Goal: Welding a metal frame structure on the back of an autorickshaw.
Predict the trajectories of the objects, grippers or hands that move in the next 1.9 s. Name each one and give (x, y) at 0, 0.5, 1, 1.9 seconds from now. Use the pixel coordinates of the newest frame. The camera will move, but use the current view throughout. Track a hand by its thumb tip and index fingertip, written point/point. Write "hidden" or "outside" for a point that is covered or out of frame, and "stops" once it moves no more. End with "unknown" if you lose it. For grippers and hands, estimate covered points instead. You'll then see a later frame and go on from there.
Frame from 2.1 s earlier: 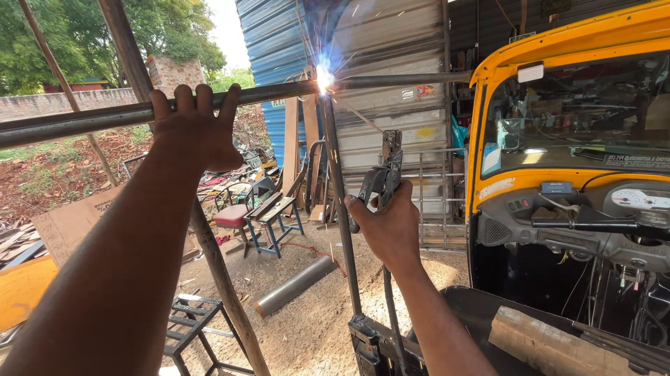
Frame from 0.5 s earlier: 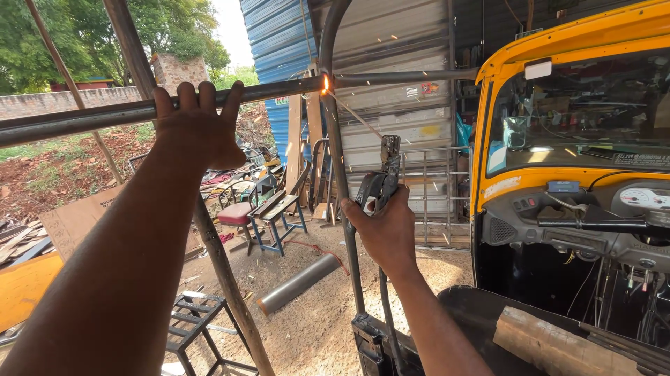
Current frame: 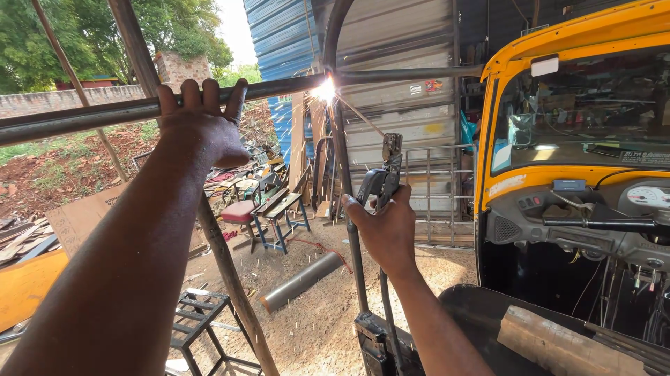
black welding electrode holder with rod: (383, 180) (441, 317) outside outside
left hand: (243, 158)/(240, 80) (240, 154)/(240, 76) outside outside
right hand: (345, 201)/(378, 192) (415, 325)/(433, 318) outside outside

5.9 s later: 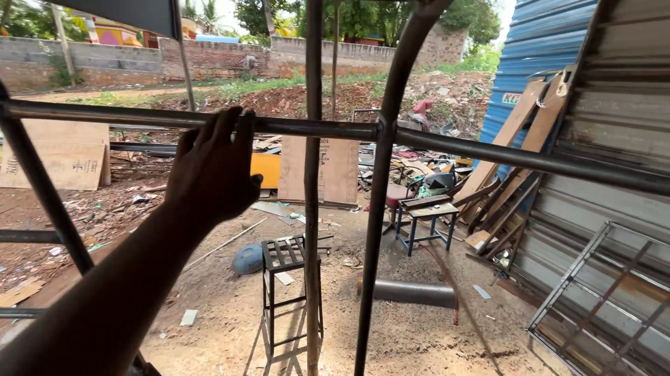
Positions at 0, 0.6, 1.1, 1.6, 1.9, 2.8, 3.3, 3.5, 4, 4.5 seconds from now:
black welding electrode holder with rod: hidden (609, 319) (517, 256) (496, 247) (486, 245) (487, 245) (477, 260) (492, 269) (465, 299) (453, 297)
left hand: (260, 179)/(248, 111) (258, 145)/(259, 111) (260, 146)/(260, 116) (258, 146)/(259, 115) (257, 146)/(258, 114) (256, 146)/(258, 114) (256, 145)/(256, 112) (256, 144)/(256, 112) (252, 145)/(255, 113) (250, 147)/(255, 113)

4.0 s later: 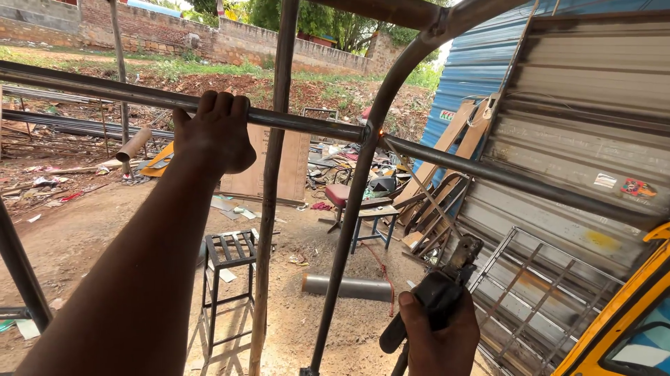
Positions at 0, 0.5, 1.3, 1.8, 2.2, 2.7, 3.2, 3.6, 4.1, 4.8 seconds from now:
black welding electrode holder with rod: (440, 290) (429, 289) (424, 296) (427, 295) (430, 293) (458, 342) (492, 305) (538, 254) (491, 237) (468, 231)
right hand: (407, 296)/(427, 283) (406, 288)/(417, 274) (433, 286)/(411, 274) (436, 284)/(413, 274) (438, 282)/(414, 272) (473, 325)/(446, 306) unknown

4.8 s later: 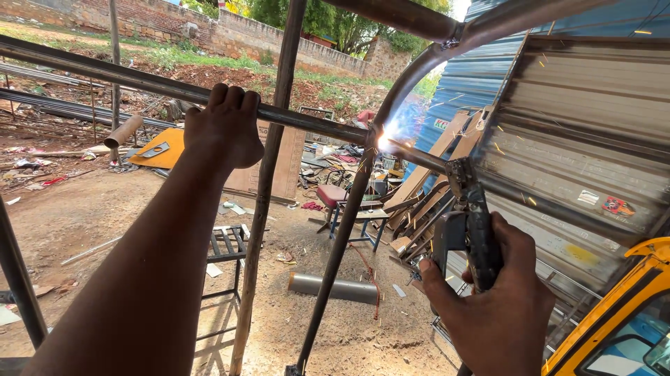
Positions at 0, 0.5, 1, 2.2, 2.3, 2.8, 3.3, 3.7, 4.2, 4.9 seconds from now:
black welding electrode holder with rod: (472, 232) (483, 231) (467, 229) (461, 244) (465, 248) (449, 246) (467, 248) (455, 245) (474, 249) (453, 242)
right hand: (424, 265)/(490, 226) (431, 263)/(506, 233) (419, 263)/(486, 231) (415, 281)/(487, 257) (415, 281)/(486, 259) (405, 280)/(472, 255) (415, 280)/(486, 263) (406, 276)/(474, 256) (418, 276)/(492, 261) (407, 274)/(475, 252)

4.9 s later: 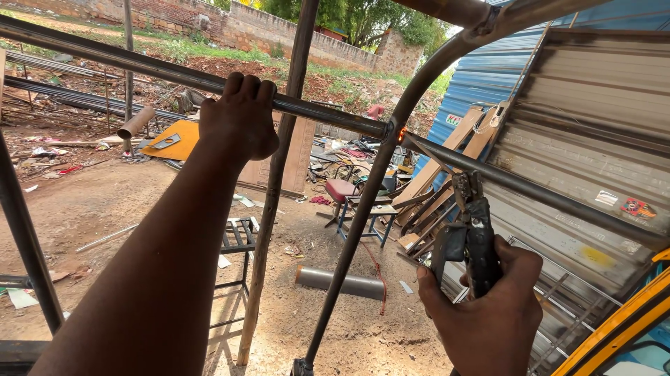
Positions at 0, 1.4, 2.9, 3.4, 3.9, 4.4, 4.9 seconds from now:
right hand: (425, 270)/(497, 250) (432, 275)/(508, 258) (428, 272)/(505, 262) (415, 271)/(486, 257) (416, 270)/(485, 255) (428, 270)/(496, 260) (414, 269)/(482, 254)

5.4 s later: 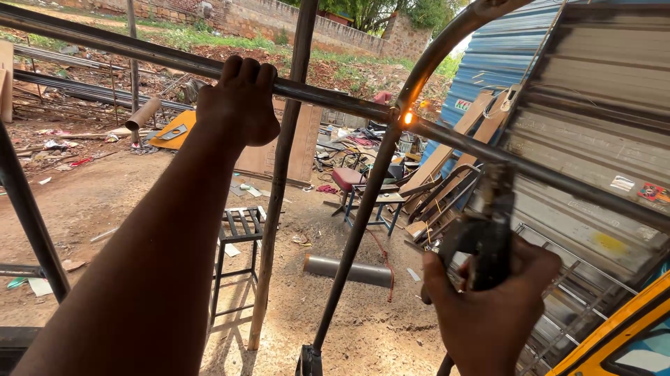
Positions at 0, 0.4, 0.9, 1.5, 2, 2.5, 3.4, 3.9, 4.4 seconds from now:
black welding electrode holder with rod: (487, 233) (543, 196) (520, 197) (490, 196) (498, 196) (501, 199) (567, 316) (604, 300) (650, 281)
left hand: (264, 122)/(262, 75) (267, 122)/(266, 78) (265, 123)/(262, 81) (262, 122)/(262, 79) (263, 122)/(261, 78) (264, 121)/(263, 80) (253, 122)/(263, 86) (253, 126)/(259, 81) (251, 130)/(253, 82)
right hand: (428, 259)/(500, 245) (499, 216)/(576, 206) (467, 225)/(543, 203) (444, 226)/(513, 206) (452, 225)/(514, 208) (458, 225)/(525, 213) (567, 322)/(603, 304) unknown

